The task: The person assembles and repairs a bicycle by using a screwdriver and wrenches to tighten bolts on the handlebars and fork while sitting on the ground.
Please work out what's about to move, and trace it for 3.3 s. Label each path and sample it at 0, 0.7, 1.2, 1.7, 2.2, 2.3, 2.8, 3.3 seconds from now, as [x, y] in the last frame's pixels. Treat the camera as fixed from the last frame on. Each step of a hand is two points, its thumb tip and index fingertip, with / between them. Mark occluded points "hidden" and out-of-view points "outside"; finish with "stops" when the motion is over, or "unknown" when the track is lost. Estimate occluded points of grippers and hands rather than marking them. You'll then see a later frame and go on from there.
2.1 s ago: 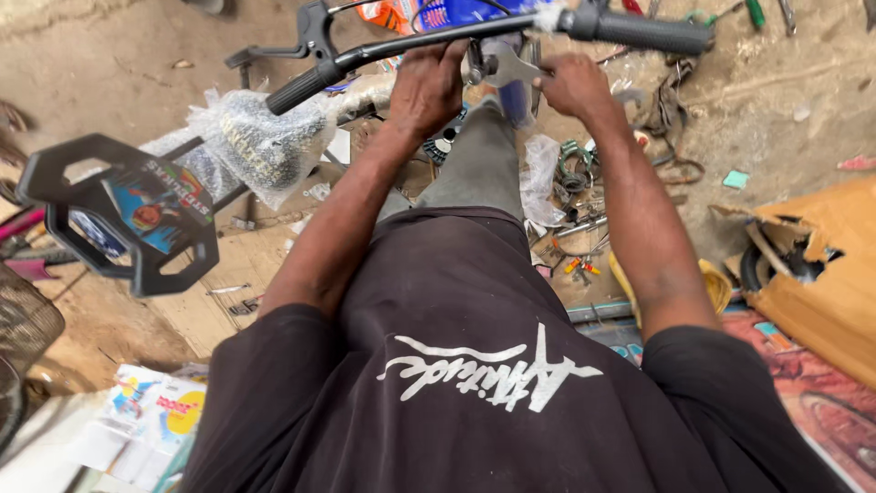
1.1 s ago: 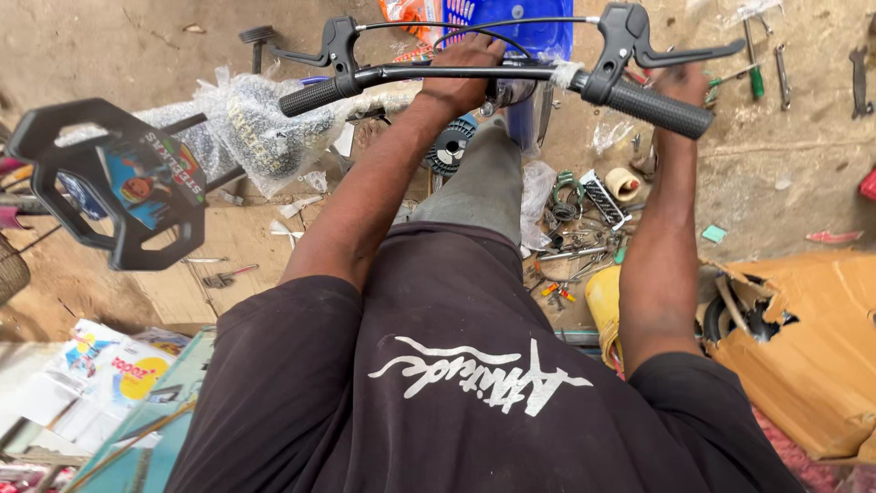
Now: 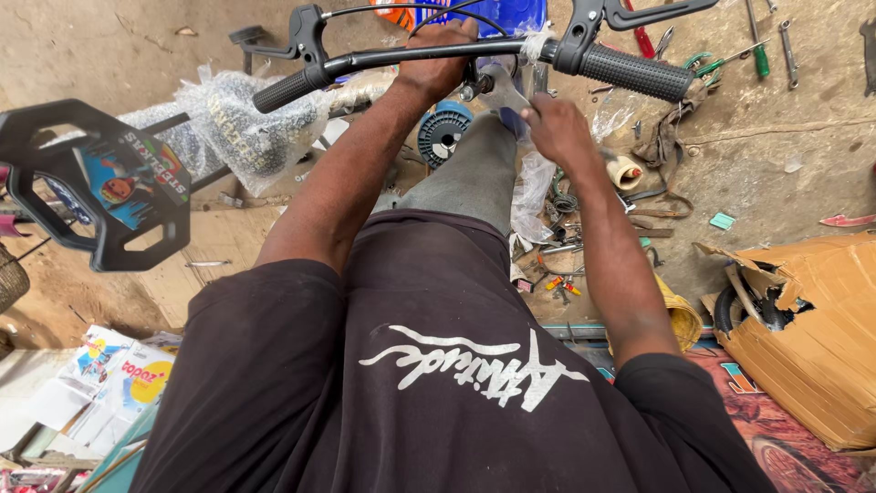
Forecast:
silver open-ended wrench: [515, 99] [519, 92] [513, 90] [511, 79] [491, 86] [495, 88] [514, 66] [512, 74]
child's bicycle with bubble wrap and blue basket: [353, 96] [355, 99] [355, 94] [364, 84] [358, 82] [352, 85] [354, 75] [358, 78]
left hand: [460, 49]/[457, 39] [429, 112]/[444, 86] [448, 61]/[447, 33] [453, 45]/[459, 29] [445, 48]/[451, 24] [445, 40]/[453, 15] [455, 27]/[454, 19] [451, 33]/[454, 22]
right hand: [525, 109]/[536, 124] [524, 101]/[530, 97] [524, 100]/[534, 104] [517, 91]/[527, 72] [490, 106]/[494, 118] [502, 97]/[506, 107] [517, 80]/[535, 76] [512, 86]/[525, 74]

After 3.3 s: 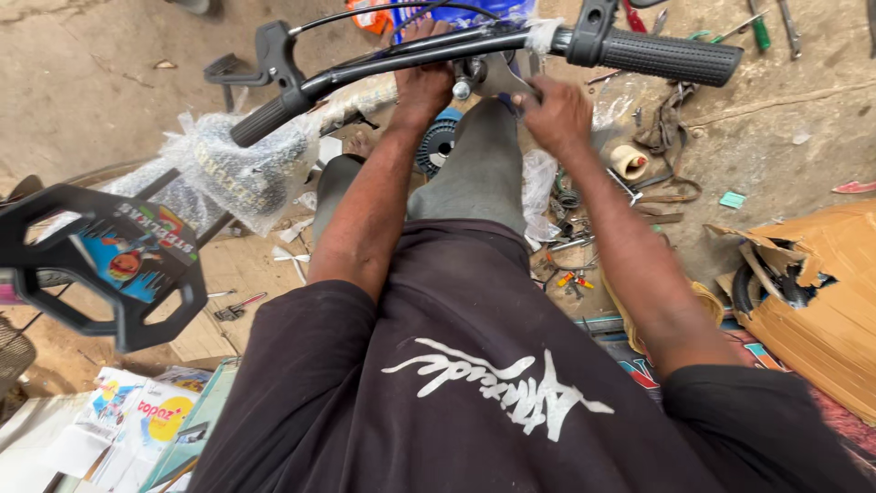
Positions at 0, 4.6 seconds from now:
child's bicycle with bubble wrap and blue basket: [350, 104] [305, 159]
left hand: [444, 47]/[447, 35] [261, 121]/[246, 107]
right hand: [515, 96]/[527, 81] [527, 258]/[548, 255]

